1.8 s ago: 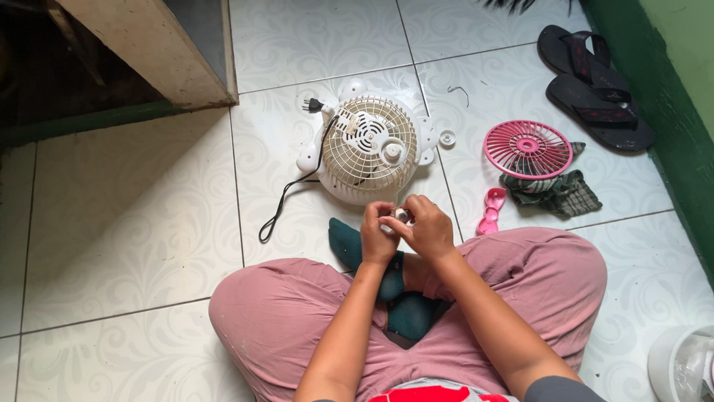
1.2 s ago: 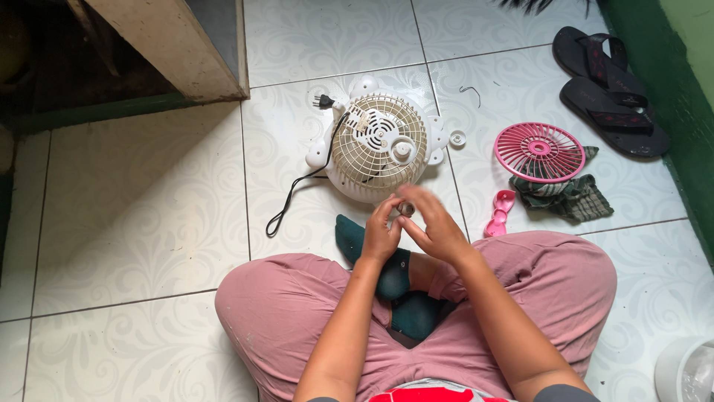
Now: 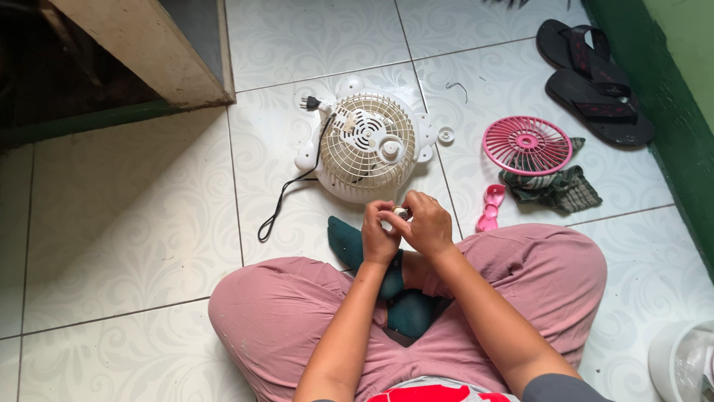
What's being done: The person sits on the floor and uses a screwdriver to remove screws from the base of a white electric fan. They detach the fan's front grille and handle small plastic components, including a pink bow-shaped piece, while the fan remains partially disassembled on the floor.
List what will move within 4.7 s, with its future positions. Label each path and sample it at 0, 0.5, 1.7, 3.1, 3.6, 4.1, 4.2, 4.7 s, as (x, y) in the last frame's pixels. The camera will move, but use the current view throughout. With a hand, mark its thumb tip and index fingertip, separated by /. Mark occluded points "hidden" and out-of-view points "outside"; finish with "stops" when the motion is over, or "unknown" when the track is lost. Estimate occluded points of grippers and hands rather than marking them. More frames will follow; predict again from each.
orange-shafted screwdriver: (400, 213) (398, 212) (398, 212) (496, 165) (443, 182) (416, 187) (401, 192) (368, 205)
left hand: (400, 217)/(389, 199) (396, 216)/(393, 200) (399, 217)/(395, 199) (391, 185)/(395, 146) (329, 175)/(344, 163) (330, 187)/(314, 173) (335, 199)/(316, 192) (373, 212)/(364, 199)
right hand: (387, 214)/(403, 203) (386, 214)/(399, 198) (380, 213)/(401, 199) (520, 165)/(527, 167) (458, 178)/(466, 171) (424, 193)/(434, 178) (412, 198)/(420, 181) (359, 211)/(369, 193)

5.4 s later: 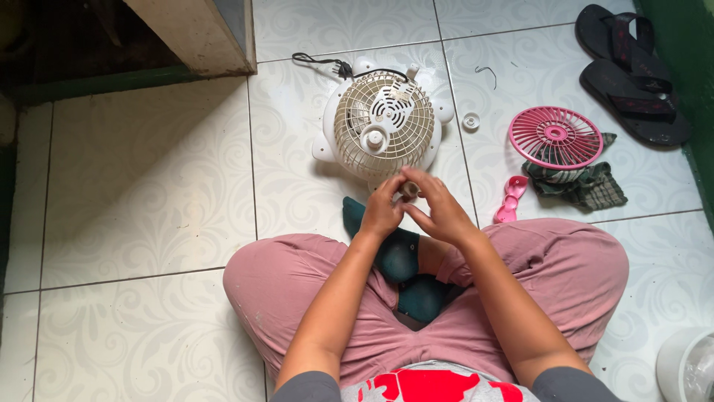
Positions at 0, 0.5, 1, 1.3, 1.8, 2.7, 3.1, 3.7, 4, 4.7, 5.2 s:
orange-shafted screwdriver: (407, 192) (395, 204) (405, 200) (413, 202) hidden hidden (413, 202) (412, 197) (412, 198) (423, 193) (416, 194)
left hand: (405, 197)/(407, 179) (406, 202)/(407, 187) (405, 202)/(400, 176) (409, 203)/(407, 190) (410, 205)/(414, 185) (414, 207)/(418, 192) (414, 207)/(416, 189) (410, 211)/(410, 186) (408, 209)/(413, 188) (383, 206)/(378, 183) (388, 207)/(382, 183)
right hand: (405, 204)/(408, 175) (405, 213)/(404, 191) (410, 213)/(403, 198) (407, 219)/(416, 196) (417, 210)/(415, 193) (417, 210)/(417, 194) (417, 211)/(421, 191) (411, 200)/(414, 195) (417, 209)/(413, 197) (429, 192)/(433, 185) (416, 204)/(410, 194)

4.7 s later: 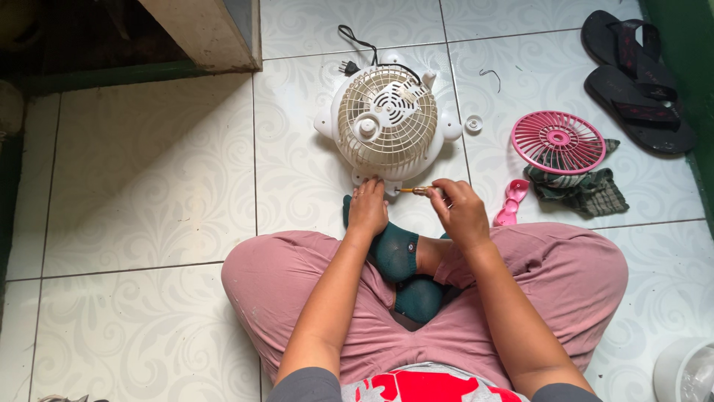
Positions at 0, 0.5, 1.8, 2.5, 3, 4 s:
orange-shafted screwdriver: (425, 191) (418, 192) (411, 198) (410, 194) (412, 191) (422, 197)
left hand: (385, 204)/(380, 180) (390, 205)/(384, 180) (410, 201)/(414, 182) (410, 201)/(414, 180) (413, 204)/(415, 179) (410, 204)/(415, 187)
right hand: (431, 190)/(436, 183) (417, 201)/(412, 192) (400, 203)/(415, 191) (412, 197)/(416, 187) (413, 201)/(416, 191) (411, 196)/(425, 194)

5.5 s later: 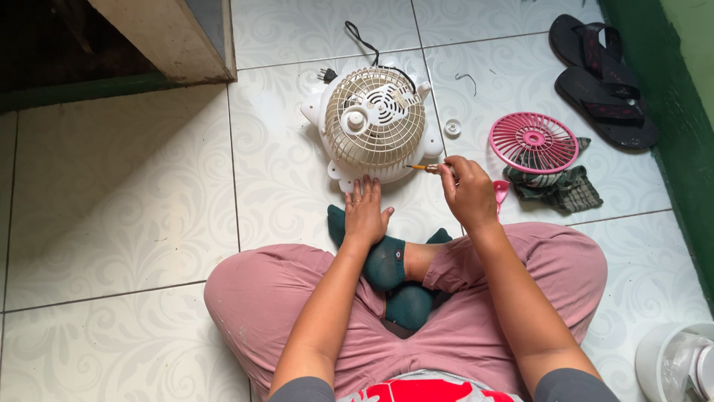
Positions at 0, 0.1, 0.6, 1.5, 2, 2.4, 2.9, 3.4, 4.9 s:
orange-shafted screwdriver: (433, 169) (430, 169) (422, 175) (419, 183) (420, 180) (419, 179) (416, 181) (415, 185) (433, 179)
left hand: (391, 209)/(374, 177) (392, 210)/(374, 178) (394, 207)/(384, 182) (415, 185)/(419, 182) (411, 182)/(424, 179) (416, 174)/(426, 175) (410, 173)/(422, 176) (407, 172)/(422, 181) (359, 182)/(354, 181)
right hand: (440, 167)/(446, 162) (435, 168)/(441, 162) (427, 185)/(418, 174) (418, 194)/(438, 197) (420, 181)/(434, 185) (426, 190)/(429, 174) (422, 195)/(424, 179) (421, 197)/(426, 182) (445, 180)/(452, 166)

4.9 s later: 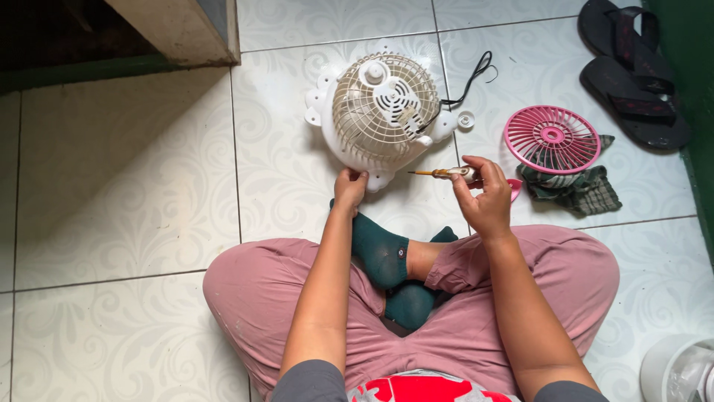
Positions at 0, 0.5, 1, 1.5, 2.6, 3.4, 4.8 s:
orange-shafted screwdriver: (443, 173) (405, 178) (381, 172) (393, 178) (383, 165) (380, 171) (375, 167)
left hand: (366, 170)/(360, 168) (375, 180)/(368, 178) (371, 180)/(367, 178) (393, 182)/(383, 174) (375, 172)/(376, 157) (362, 178)/(351, 168) (371, 181)/(363, 180)
right hand: (456, 175)/(465, 160) (411, 186)/(413, 167) (381, 178)/(382, 169) (376, 171)/(406, 178) (382, 165)/(395, 158) (389, 174)/(375, 178) (382, 175)/(380, 178)

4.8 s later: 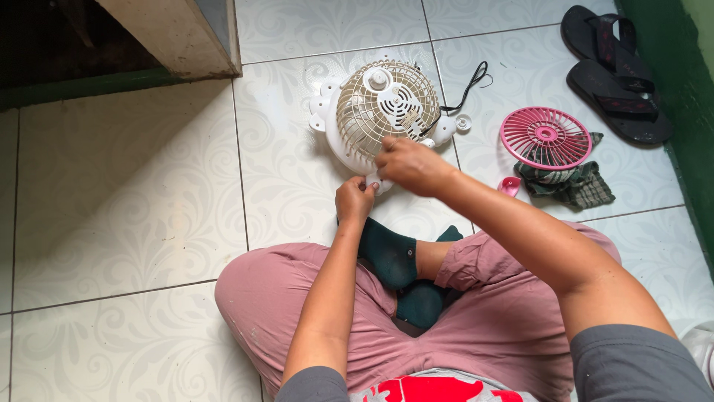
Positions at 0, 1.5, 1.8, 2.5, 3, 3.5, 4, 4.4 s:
white electric fan: (384, 117) (406, 119) (398, 119) (396, 129) (409, 141) (415, 140) (411, 146) (418, 146)
orange-shafted screwdriver: (382, 170) (454, 217) (454, 217) (454, 217) (454, 217) (454, 217) (454, 217) hidden
pink plastic bow: (509, 189) (509, 189) (515, 217) (467, 182) (411, 220) (416, 211) (402, 221) (408, 220)
left hand: (376, 185)/(367, 184) (347, 162)/(341, 163) (348, 164)/(334, 159) (326, 160)/(327, 153) (353, 172)/(357, 184) (367, 193)/(357, 184) (348, 199)/(350, 176) (350, 191)/(360, 184)
right hand: (390, 177)/(387, 180) (533, 196)/(523, 174) (522, 202)/(518, 195) (483, 188)/(474, 178) (413, 220)/(425, 209) (419, 211)/(427, 203) (416, 215)/(418, 208) (417, 216)/(424, 206)

